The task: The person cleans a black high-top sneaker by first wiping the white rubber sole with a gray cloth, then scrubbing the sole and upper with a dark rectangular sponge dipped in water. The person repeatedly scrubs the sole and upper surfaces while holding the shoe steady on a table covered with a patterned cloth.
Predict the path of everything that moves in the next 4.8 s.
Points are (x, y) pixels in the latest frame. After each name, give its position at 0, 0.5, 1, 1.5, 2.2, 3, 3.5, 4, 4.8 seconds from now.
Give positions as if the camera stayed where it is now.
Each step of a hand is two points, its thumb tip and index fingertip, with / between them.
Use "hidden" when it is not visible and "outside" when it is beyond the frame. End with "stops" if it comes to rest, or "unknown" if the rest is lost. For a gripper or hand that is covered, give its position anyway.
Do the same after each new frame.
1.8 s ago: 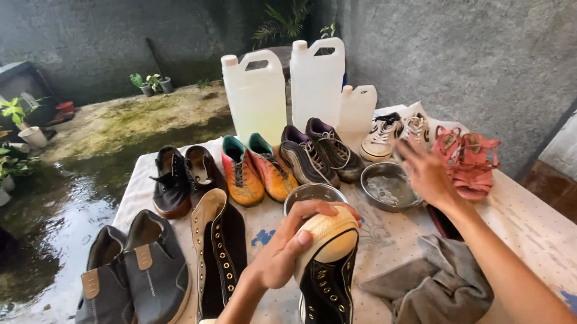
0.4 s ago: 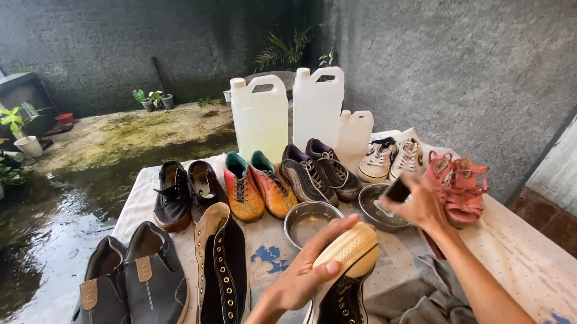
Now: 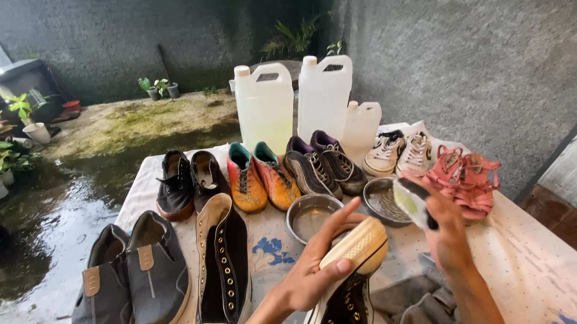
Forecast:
black high-top sneaker: (350, 279) (355, 293) (350, 287) (348, 285) (343, 284) (344, 288) (341, 286) (340, 289) (346, 287)
dark rectangular scrub brush with white bristles: (415, 203) (404, 238) (411, 219) (404, 208) (399, 210) (390, 224) (379, 219) (375, 227) (390, 197)
left hand: (346, 261)/(358, 200) (349, 254)/(361, 199) (350, 248)/(374, 210) (349, 229)/(368, 199) (342, 224)/(359, 193) (343, 225)/(361, 195) (334, 223)/(357, 194) (336, 224)/(359, 195) (344, 228)/(358, 196)
right hand: (424, 198)/(403, 178) (387, 266)/(401, 202) (389, 251)/(406, 200) (383, 236)/(408, 189) (367, 238)/(399, 196) (358, 251)/(388, 217) (353, 253)/(378, 206) (350, 258)/(372, 219) (376, 222)/(393, 176)

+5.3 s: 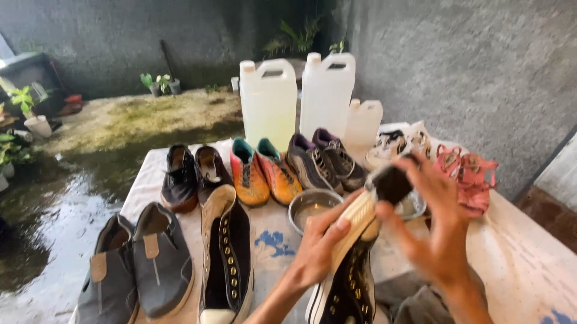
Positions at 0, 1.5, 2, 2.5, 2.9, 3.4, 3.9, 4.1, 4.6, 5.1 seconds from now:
black high-top sneaker: (349, 268) (353, 274) (355, 276) (355, 275) (354, 277) (353, 276) (353, 277) (355, 278) (350, 270) (344, 268)
dark rectangular scrub brush with white bristles: (394, 181) (401, 187) (412, 185) (404, 189) (406, 189) (403, 190) (407, 194) (397, 206) (396, 207) (377, 211)
left hand: (346, 221)/(363, 193) (351, 228)/(366, 199) (356, 230)/(371, 197) (352, 230)/(368, 201) (352, 229)/(367, 199) (345, 227)/(365, 199) (345, 223)/(361, 195) (348, 223)/(378, 211) (340, 220)/(362, 195) (332, 213)/(356, 192)
right hand: (376, 205)/(383, 174) (378, 215)/(400, 173) (390, 214)/(412, 169) (379, 219)/(401, 173) (383, 216)/(401, 174) (387, 218)/(405, 170) (377, 222)/(408, 175) (365, 238)/(399, 188) (369, 236)/(404, 190) (351, 244)/(388, 196)

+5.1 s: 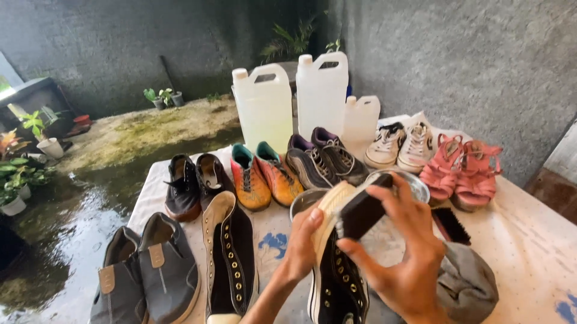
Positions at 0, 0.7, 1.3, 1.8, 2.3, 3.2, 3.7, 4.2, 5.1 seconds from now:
black high-top sneaker: (339, 265) (335, 261) (336, 264) (339, 270) (346, 266) (353, 271) (350, 265) (353, 261) (341, 269)
dark rectangular scrub brush with white bristles: (364, 206) (373, 194) (364, 200) (361, 192) (365, 194) (367, 180) (371, 197) (375, 180) (349, 201)
left hand: (321, 211)/(348, 188) (311, 210)/(342, 193) (319, 212)/(347, 189) (328, 222)/(344, 239) (338, 229)/(358, 243) (347, 231)/(378, 219) (340, 233)/(368, 235) (338, 232)/(364, 201) (322, 225)/(348, 242)
right hand: (341, 241)/(374, 190) (348, 215)/(383, 182) (345, 239)/(357, 188) (354, 235)/(351, 168) (363, 222)/(353, 175) (365, 210)/(351, 167) (374, 228)/(353, 177) (371, 206)/(368, 160) (361, 247)/(329, 186)

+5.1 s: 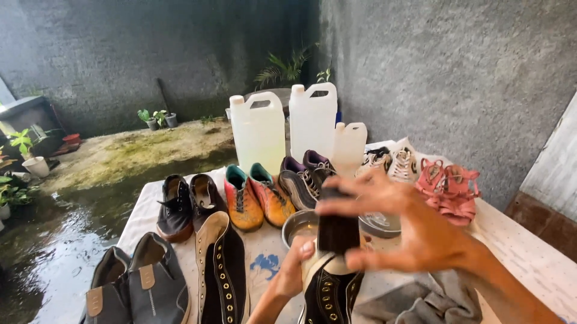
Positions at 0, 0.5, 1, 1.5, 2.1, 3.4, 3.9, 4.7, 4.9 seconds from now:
black high-top sneaker: (331, 286) (337, 289) (332, 284) (335, 270) outside outside outside outside outside
dark rectangular scrub brush with white bristles: (338, 220) (343, 213) (388, 209) (460, 273) outside outside outside outside outside
left hand: (314, 243)/(338, 260) (314, 250)/(347, 267) (299, 285)/(359, 235) (328, 221)/(336, 214) (383, 310)/(390, 278) outside outside outside outside
right hand: (349, 262)/(320, 205) (355, 245)/(322, 203) (423, 230)/(375, 191) (518, 308)/(452, 246) outside/(459, 318) outside outside outside outside

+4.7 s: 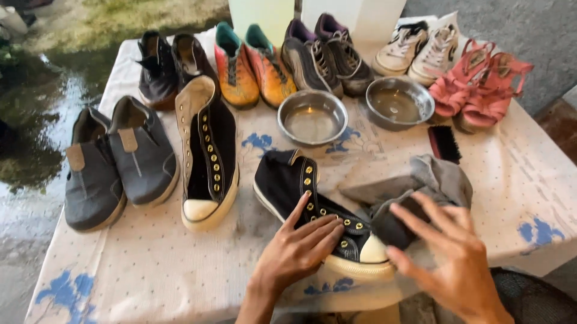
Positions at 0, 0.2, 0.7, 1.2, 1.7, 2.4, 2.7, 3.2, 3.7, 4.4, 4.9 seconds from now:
dark rectangular scrub brush with white bristles: (400, 222) (392, 233) (382, 237) (389, 254) (392, 256) (414, 244) (405, 252) (418, 249) (421, 243) (405, 240) (379, 241)
left hand: (329, 233)/(341, 230) (331, 233)/(342, 228) (329, 235)/(342, 229) (322, 238)/(341, 232) (317, 243)/(345, 233) (311, 241)/(347, 230) (312, 244)/(346, 229) (314, 245)/(348, 228) (323, 240)/(348, 226) (321, 243)/(332, 236) (340, 257)/(326, 234)
right hand: (387, 262)/(393, 211) (381, 274)/(380, 220) (374, 279)/(364, 224) (386, 294)/(383, 239) (380, 290)/(388, 240) (395, 268)/(412, 231) (372, 269)/(407, 237) (387, 262)/(419, 232) (393, 253)/(421, 228) (364, 244)/(401, 220) (340, 244)/(379, 221)

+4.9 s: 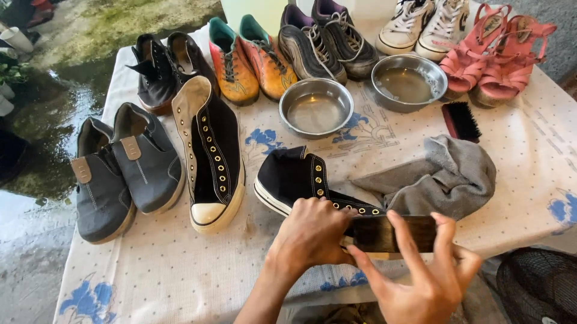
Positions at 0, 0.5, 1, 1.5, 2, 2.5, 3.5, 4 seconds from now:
black high-top sneaker: (321, 202) (325, 203) (329, 197) (331, 198) (332, 197) (329, 207) (319, 221) (316, 224)
dark rectangular scrub brush with white bristles: (393, 234) (445, 227) (406, 238) (428, 237) (428, 236) (436, 242) (427, 239) (411, 229)
left hand: (354, 252)/(336, 229) (371, 266)/(354, 217) (347, 239)/(343, 226) (376, 252)/(352, 220) (375, 248)/(346, 222) (348, 244)/(360, 215) (343, 256)/(348, 231) (329, 261)/(336, 232)
right hand: (351, 240)/(391, 214) (402, 229)/(446, 206) (362, 255)/(406, 224) (383, 246)/(428, 222) (385, 247)/(429, 224) (430, 262)/(439, 223) (405, 267)/(421, 222) (409, 258)/(404, 208)

